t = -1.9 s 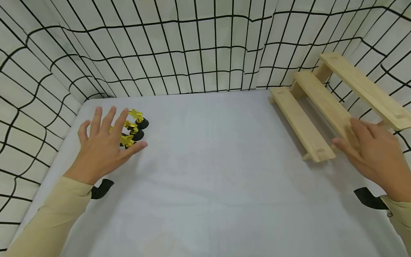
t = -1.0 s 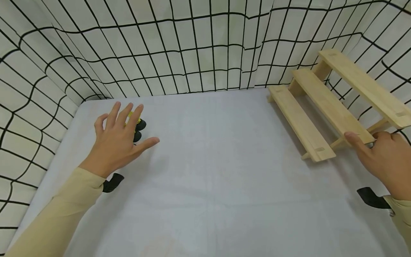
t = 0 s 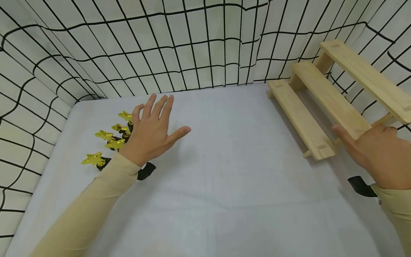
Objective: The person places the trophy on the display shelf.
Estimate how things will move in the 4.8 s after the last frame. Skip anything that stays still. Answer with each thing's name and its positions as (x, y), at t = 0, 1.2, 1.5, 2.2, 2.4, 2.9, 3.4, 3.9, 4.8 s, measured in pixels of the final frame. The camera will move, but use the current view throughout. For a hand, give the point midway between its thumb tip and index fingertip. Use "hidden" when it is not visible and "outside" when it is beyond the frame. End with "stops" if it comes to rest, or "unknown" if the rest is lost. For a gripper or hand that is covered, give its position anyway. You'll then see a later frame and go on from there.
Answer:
three-tier wooden display shelf: (330, 98) (321, 104) (316, 109) (308, 114) (301, 116) (293, 120) (290, 123) (280, 122) (254, 119)
left hand: (172, 111) (203, 91) (210, 89) (230, 93) (234, 96) (241, 104) (240, 112) (229, 117) (203, 121)
right hand: (346, 138) (354, 145) (350, 143) (342, 141) (337, 142) (328, 143) (322, 145) (313, 139) (283, 127)

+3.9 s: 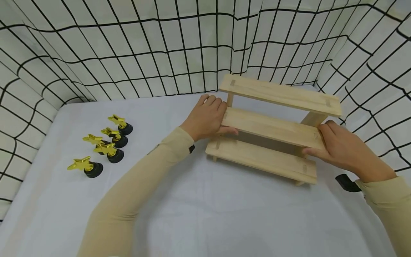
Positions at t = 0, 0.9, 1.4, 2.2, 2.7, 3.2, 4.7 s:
three-tier wooden display shelf: (270, 127) (245, 123) (233, 123) (217, 121) (208, 118) (204, 114) (199, 108)
left hand: (221, 121) (195, 125) (184, 127) (167, 131) (157, 129) (153, 124) (142, 117)
right hand: (301, 144) (273, 132) (261, 131) (245, 125) (237, 122) (232, 116) (228, 110)

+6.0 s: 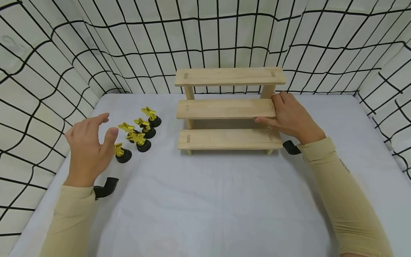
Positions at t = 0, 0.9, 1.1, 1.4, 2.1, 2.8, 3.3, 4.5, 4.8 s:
gold star trophy with black base: (120, 153) (120, 153) (120, 153) (119, 151) (119, 151) (118, 151) (117, 148) (111, 142) (107, 138)
left hand: (107, 121) (107, 141) (111, 149) (113, 153) (115, 153) (115, 152) (114, 150) (107, 143) (102, 140)

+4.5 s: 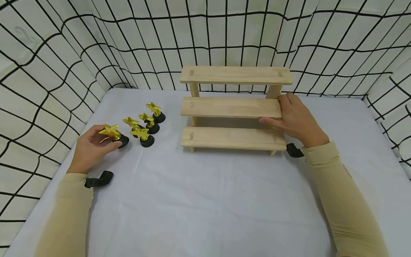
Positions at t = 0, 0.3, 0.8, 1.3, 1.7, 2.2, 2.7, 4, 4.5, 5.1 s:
gold star trophy with black base: (116, 136) (112, 132) (108, 128) (116, 123) (124, 125) (134, 126) (157, 127) (210, 126) (234, 132) (249, 133)
left hand: (112, 138) (107, 134) (103, 130) (112, 126) (119, 128) (129, 130) (149, 131) (203, 128) (227, 132) (242, 133)

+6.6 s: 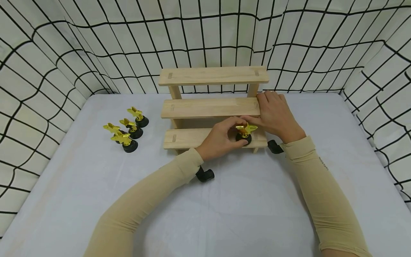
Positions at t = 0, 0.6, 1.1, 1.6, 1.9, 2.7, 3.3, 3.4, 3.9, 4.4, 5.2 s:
left hand: (239, 134) (241, 134) (241, 134) (240, 134) (227, 133) (183, 127) (142, 119) (135, 118) (115, 111) (106, 113) (98, 121)

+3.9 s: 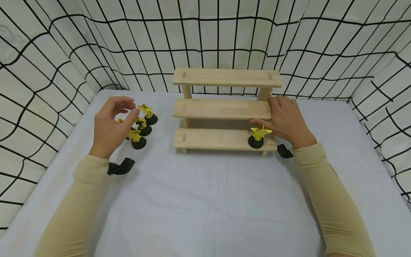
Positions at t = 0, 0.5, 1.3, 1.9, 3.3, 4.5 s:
gold star trophy with black base: (123, 126) (123, 126) (123, 126) (123, 126) (123, 127) (111, 121)
left hand: (129, 107) (120, 109) (109, 117) (114, 124) (120, 129) (109, 121)

